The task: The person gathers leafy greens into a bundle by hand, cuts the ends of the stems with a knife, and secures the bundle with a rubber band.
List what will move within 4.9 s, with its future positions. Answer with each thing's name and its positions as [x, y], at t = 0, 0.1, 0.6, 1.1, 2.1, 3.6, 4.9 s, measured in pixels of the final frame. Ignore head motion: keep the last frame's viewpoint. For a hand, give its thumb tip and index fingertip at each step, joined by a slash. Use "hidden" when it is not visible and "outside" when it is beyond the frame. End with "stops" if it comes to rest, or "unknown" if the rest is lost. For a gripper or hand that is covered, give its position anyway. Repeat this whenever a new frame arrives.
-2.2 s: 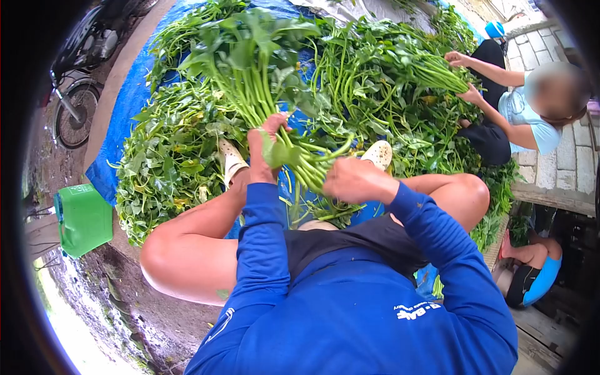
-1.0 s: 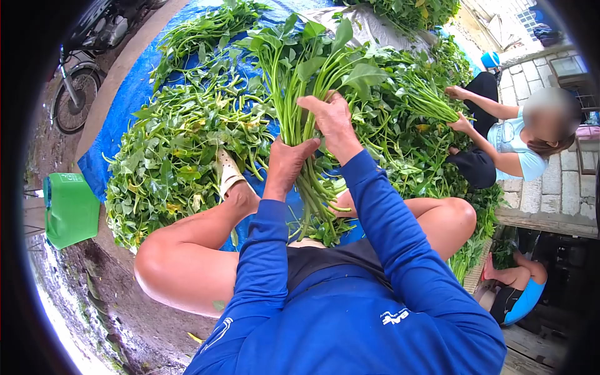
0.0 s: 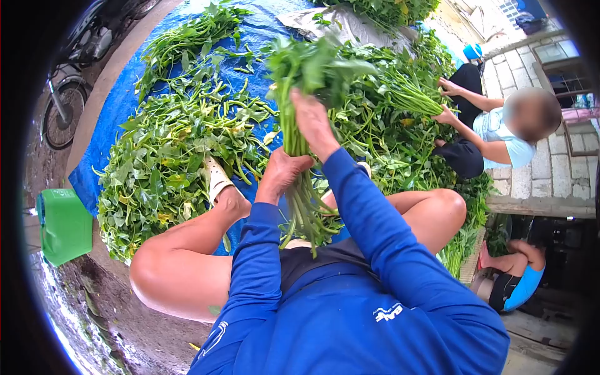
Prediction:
bundle of leafy greens: [296, 127] [284, 131] [249, 133] [261, 123] [265, 147] [267, 157] [254, 137]
leafy green stalk: hidden hidden [330, 101] [325, 90] [293, 90] hidden hidden
left hand: [311, 161]/[307, 155] [303, 158]/[300, 155] [268, 144]/[269, 148] [279, 138]/[279, 140] [284, 155]/[285, 158] [287, 169]/[286, 170] [274, 139]/[275, 143]
right hand: [294, 92]/[292, 101] [263, 102]/[273, 105] [318, 130]/[317, 130] [318, 112]/[319, 113] [309, 126]/[308, 126] [282, 136]/[283, 138] [293, 206]/[295, 195]

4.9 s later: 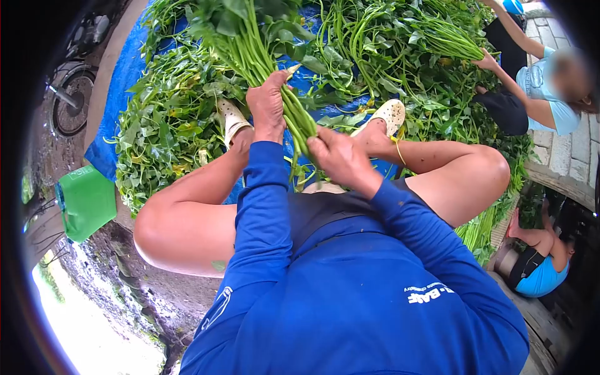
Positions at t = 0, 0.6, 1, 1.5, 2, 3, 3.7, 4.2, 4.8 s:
bundle of leafy greens: [260, 70] [227, 71] [269, 38] [282, 51] [285, 55] [283, 64] [288, 71] [283, 65] [272, 45]
leafy green stalk: hidden hidden [354, 20] [347, 15] [362, 6] [252, 18] hidden hidden hidden
left hand: [283, 70]/[286, 75] [255, 70]/[257, 72] [289, 38]/[290, 43] [300, 53]/[301, 59] [304, 60]/[304, 63] [300, 65]/[305, 71] [298, 69]/[302, 77] [301, 69]/[297, 71] [289, 51]/[286, 54]
right hand: [309, 144]/[313, 132] [328, 103]/[328, 106] [347, 105]/[352, 106] [359, 60]/[364, 63] [384, 47]/[388, 43] [321, 69]/[323, 69] [323, 98]/[323, 104] [324, 96]/[322, 98] [345, 53]/[350, 54]

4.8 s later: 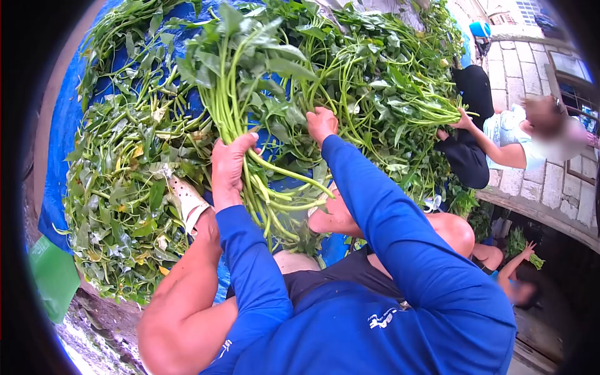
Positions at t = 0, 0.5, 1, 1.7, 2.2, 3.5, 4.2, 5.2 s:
bundle of leafy greens: [230, 122] [229, 127] [233, 124] [246, 136] [236, 126] [242, 127] [247, 140] [229, 139]
leafy green stalk: [317, 86] [335, 81] [357, 73] hidden hidden hidden hidden hidden
left hand: [253, 135]/[247, 134] [253, 140]/[248, 138] [259, 142]/[253, 139] [259, 141]/[265, 145] [255, 133]/[256, 139] [258, 134]/[264, 137] [271, 150]/[266, 144] [251, 147]/[250, 145]
right hand: [309, 113]/[314, 111] [340, 120]/[336, 113] [373, 122]/[373, 115] [271, 203]/[272, 151] [328, 133]/[328, 134] [289, 155]/[284, 142] [267, 170]/[266, 165] [317, 159]/[320, 155]

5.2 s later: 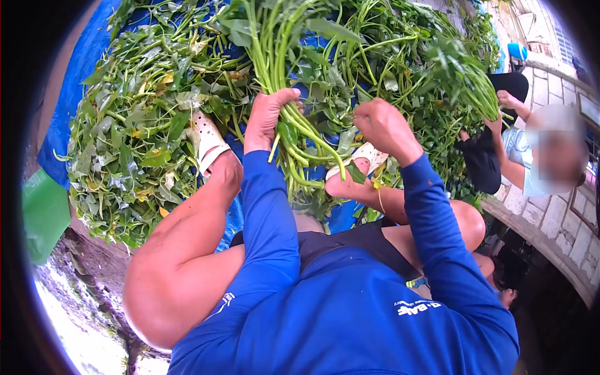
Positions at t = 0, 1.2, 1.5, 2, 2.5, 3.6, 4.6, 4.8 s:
bundle of leafy greens: [274, 80] [269, 58] [276, 61] [281, 66] [277, 68] [273, 58] [284, 60] [280, 66]
leafy green stalk: hidden [360, 23] [368, 19] [381, 17] [358, 20] hidden hidden hidden
leafy green stalk: hidden hidden hidden hidden hidden [365, 10] [406, 8] [316, 16]
left hand: [295, 92]/[293, 91] [294, 71]/[292, 73] [298, 72]/[295, 75] [304, 75]/[299, 80] [303, 75]/[298, 81] [297, 68]/[296, 78] [307, 74]/[304, 81] [308, 80]/[305, 84]
right hand: [360, 118]/[361, 116] [351, 50]/[352, 53] [357, 40]/[360, 39] [379, 68]/[379, 57] [364, 65]/[369, 54] [357, 29]/[359, 30] [419, 44]/[422, 36] [332, 56]/[333, 51]

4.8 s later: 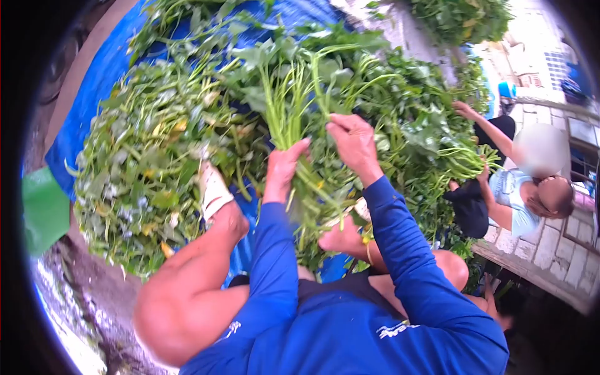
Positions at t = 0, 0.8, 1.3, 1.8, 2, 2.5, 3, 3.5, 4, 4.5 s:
bundle of leafy greens: [284, 129] [273, 134] [282, 128] [280, 128] [275, 130] [276, 134] [272, 143] [275, 141] [277, 140] [268, 138]
leafy green stalk: hidden hidden hidden [354, 79] [350, 79] [384, 90] [282, 125] hidden hidden hidden
left hand: [307, 145]/[305, 148] [296, 146]/[292, 145] [303, 142]/[297, 141] [301, 143]/[294, 142] [296, 142]/[291, 144] [297, 145]/[292, 147] [284, 147]/[289, 147] [293, 154]/[292, 153] [296, 152]/[293, 144] [288, 149]/[288, 147]
right hand: [330, 125]/[331, 119] [347, 117]/[345, 117] [341, 104]/[344, 103] [333, 101]/[340, 101] [334, 102]/[339, 101] [376, 128]/[380, 120] [305, 168]/[305, 161] [291, 184]/[294, 180] [285, 139]/[290, 141] [295, 180]/[302, 173]

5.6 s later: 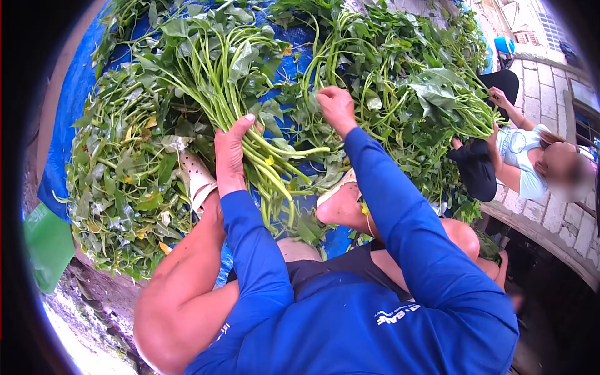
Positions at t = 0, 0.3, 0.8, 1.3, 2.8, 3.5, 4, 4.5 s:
bundle of leafy greens: [225, 111] [228, 103] [242, 102] [244, 100] [263, 115] [244, 131] [358, 353] hidden
leafy green stalk: [312, 67] [313, 56] [418, 65] [424, 47] hidden hidden hidden hidden
left hand: [250, 117]/[248, 116] [252, 108]/[249, 108] [268, 112]/[265, 110] [268, 114]/[266, 112] [283, 125]/[286, 124] [276, 128]/[287, 114] [365, 281]/[359, 233] unknown
right hand: [320, 95]/[318, 94] [302, 82]/[307, 84] [433, 90]/[419, 77] [433, 113]/[424, 92] [284, 143]/[284, 143] [405, 226]/[409, 211] [407, 303]/[400, 296] [332, 270]/[333, 259]

